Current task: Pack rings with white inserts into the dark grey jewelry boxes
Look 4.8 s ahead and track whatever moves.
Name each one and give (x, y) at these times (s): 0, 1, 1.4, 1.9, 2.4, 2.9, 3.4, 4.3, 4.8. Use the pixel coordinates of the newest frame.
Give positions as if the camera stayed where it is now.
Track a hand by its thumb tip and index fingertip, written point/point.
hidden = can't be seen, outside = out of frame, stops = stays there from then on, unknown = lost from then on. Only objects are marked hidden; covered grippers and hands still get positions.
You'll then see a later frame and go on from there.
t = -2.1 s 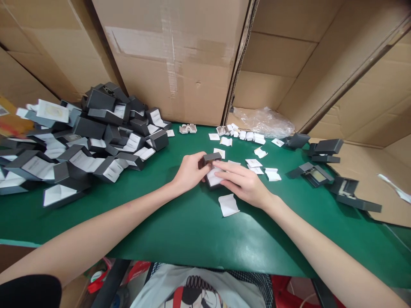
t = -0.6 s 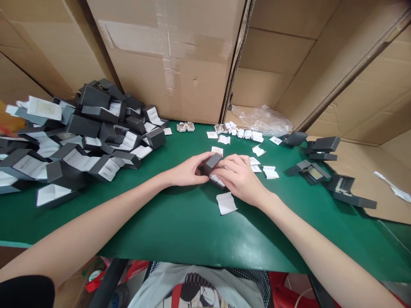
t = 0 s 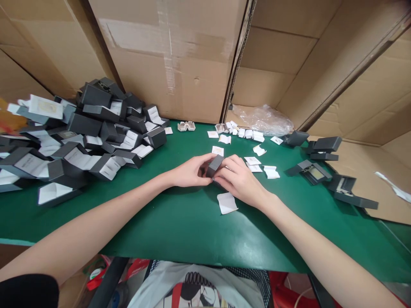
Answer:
white box insert: hidden (224, 177) (224, 177) (223, 179) (223, 181) (223, 176) (222, 176) (227, 168) (227, 168)
right hand: (218, 177)/(217, 179) (225, 166)/(229, 174) (224, 167)/(227, 170) (224, 171)/(220, 172) (221, 173)/(220, 171) (226, 171)/(220, 172) (225, 171)/(219, 173) (231, 165)/(227, 164) (232, 160)/(231, 165)

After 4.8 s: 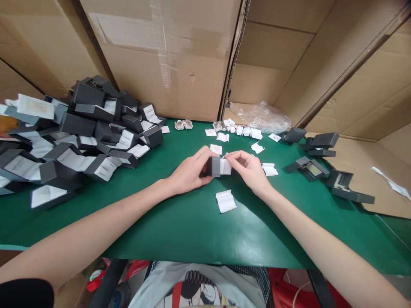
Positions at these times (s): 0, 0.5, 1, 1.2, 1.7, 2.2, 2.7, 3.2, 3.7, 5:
dark grey jewelry box: (216, 167) (218, 168) (216, 171) (216, 169) (217, 169) (219, 159) (219, 154) (221, 154) (219, 158) (223, 158)
white box insert: (225, 167) (225, 167) (223, 169) (224, 169) (225, 170) (221, 167) (218, 160) (219, 160) (217, 161) (220, 157)
left hand: (210, 177)/(218, 163) (207, 177)/(221, 163) (209, 176)/(220, 164) (208, 175)/(220, 163) (211, 175)/(223, 163) (217, 167)/(217, 167) (216, 169)/(219, 164) (218, 169)/(217, 166) (213, 168)/(215, 169) (213, 172)/(220, 170)
right hand: (230, 158)/(229, 163) (228, 158)/(226, 159) (225, 165)/(221, 166) (225, 162)/(223, 166) (225, 162)/(231, 167) (227, 161)/(231, 172) (227, 169)/(221, 171) (227, 169)/(219, 170) (224, 160)/(217, 161) (228, 166)/(220, 167)

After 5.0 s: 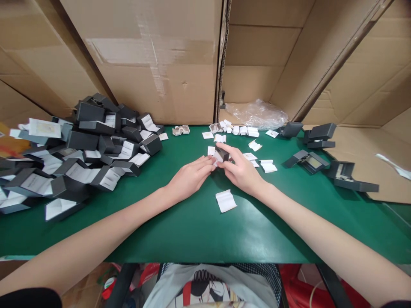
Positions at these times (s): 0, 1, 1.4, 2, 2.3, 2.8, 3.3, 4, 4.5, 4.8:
dark grey jewelry box: (220, 159) (211, 158) (208, 164) (205, 164) (204, 170) (203, 172) (204, 170) (204, 169) (204, 170) (208, 170)
white box insert: (217, 158) (212, 168) (206, 169) (203, 168) (202, 176) (204, 175) (205, 171) (204, 171) (205, 170) (209, 172)
white box insert: hidden (226, 157) (224, 164) (227, 156) (227, 156) (227, 161) (232, 158) (241, 164) (242, 169) (240, 169)
left hand: (211, 173)/(218, 171) (212, 175)/(216, 164) (202, 163)/(201, 146) (204, 173)/(206, 142) (206, 171)/(211, 161) (203, 165)/(203, 161) (203, 162)/(204, 154) (200, 160)/(203, 156) (200, 160)/(204, 156) (203, 162)/(206, 156)
right hand: (225, 166)/(217, 168) (237, 157)/(232, 156) (231, 164)/(227, 165) (253, 152)/(247, 148) (235, 157)/(229, 150) (225, 164)/(221, 159) (230, 163)/(226, 153) (259, 154)/(254, 152) (241, 163)/(243, 165) (239, 168)/(239, 164)

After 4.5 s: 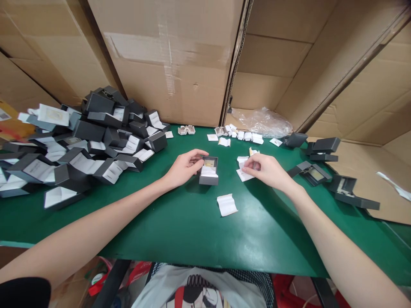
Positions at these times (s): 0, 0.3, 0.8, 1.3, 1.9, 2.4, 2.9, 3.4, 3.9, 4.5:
dark grey jewelry box: (209, 171) (212, 172) (218, 178) (222, 184) (226, 185) (217, 188) (185, 154) (178, 138) stops
dark grey jewelry box: (311, 174) (311, 174) (311, 174) (311, 174) (311, 174) (311, 174) (311, 174) (311, 174) (317, 171) (252, 175)
white box insert: (209, 172) (212, 174) (217, 180) (222, 186) (227, 188) (217, 197) (185, 161) hidden hidden hidden
white box insert: (227, 204) (227, 204) (227, 204) (227, 204) (227, 204) (227, 204) (227, 204) (227, 204) (219, 181) (214, 171)
white box insert: (245, 174) (244, 174) (233, 166) (219, 175) (220, 175) (213, 184) hidden hidden hidden hidden
left hand: (205, 161)/(209, 157) (208, 164)/(211, 157) (212, 169)/(216, 162) (213, 172)/(220, 164) (216, 175)/(220, 169) (212, 175)/(215, 171) (178, 149)/(188, 141) (220, 203)/(233, 195) (213, 183)/(225, 180) (209, 175)/(214, 173)
right hand: (245, 168)/(246, 170) (243, 173)/(242, 169) (239, 165)/(237, 163) (224, 173)/(220, 173) (222, 172)/(223, 165) (218, 179)/(217, 173) (238, 168)/(229, 166) (270, 149)/(264, 148) (289, 168)/(290, 158) (251, 150)/(241, 157)

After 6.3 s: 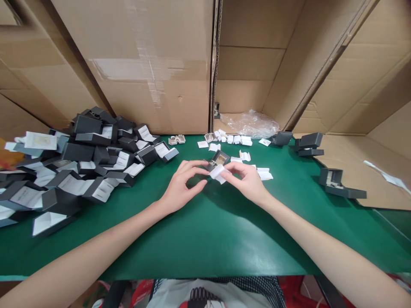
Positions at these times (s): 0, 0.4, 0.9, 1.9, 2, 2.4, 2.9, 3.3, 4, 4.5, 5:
dark grey jewelry box: (218, 162) (217, 165) (216, 165) (221, 172) (220, 172) (219, 172) (215, 171) (211, 172) (209, 178) (207, 181) (207, 182)
white box insert: (218, 174) (234, 160) (221, 173) (220, 174) (219, 173) (218, 174) (214, 173) (210, 174) (208, 178) stops
left hand: (206, 182)/(210, 176) (204, 188)/(214, 183) (206, 193)/(215, 195) (207, 198)/(217, 201) (206, 198)/(216, 201) (205, 198)/(214, 200) (209, 195)/(216, 187) (210, 184)/(210, 175) (206, 182)/(209, 164) (206, 185)/(209, 175) (204, 186)/(209, 176)
right hand: (223, 174)/(221, 175) (238, 160)/(235, 155) (229, 170)/(219, 170) (231, 172)/(229, 183) (230, 173)/(229, 184) (229, 173)/(224, 180) (227, 176)/(216, 179) (222, 180)/(212, 182) (221, 183)/(210, 186) (219, 184)/(208, 187) (218, 181)/(208, 179)

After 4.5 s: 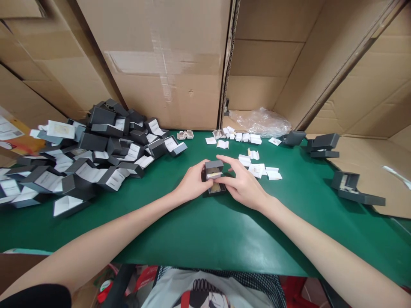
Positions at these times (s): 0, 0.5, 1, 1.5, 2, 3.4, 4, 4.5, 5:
white box insert: (244, 160) (244, 160) (244, 160) (244, 160) (228, 171) (224, 175) stops
white box insert: (257, 170) (257, 170) (257, 170) (254, 171) (244, 180) (237, 178) (237, 176) (237, 171) (227, 169)
left hand: (214, 180)/(217, 171) (211, 180)/(217, 171) (212, 180)/(216, 171) (213, 182)/(215, 173) (212, 181)/(215, 173) (203, 172)/(210, 161) (205, 171)/(208, 158) stops
right hand: (227, 179)/(216, 182) (226, 176)/(216, 174) (220, 181)/(213, 175) (250, 158)/(249, 151) (235, 170)/(231, 166) (242, 161)/(235, 165) (238, 181)/(237, 174) (240, 174)/(233, 169) (234, 172)/(231, 167)

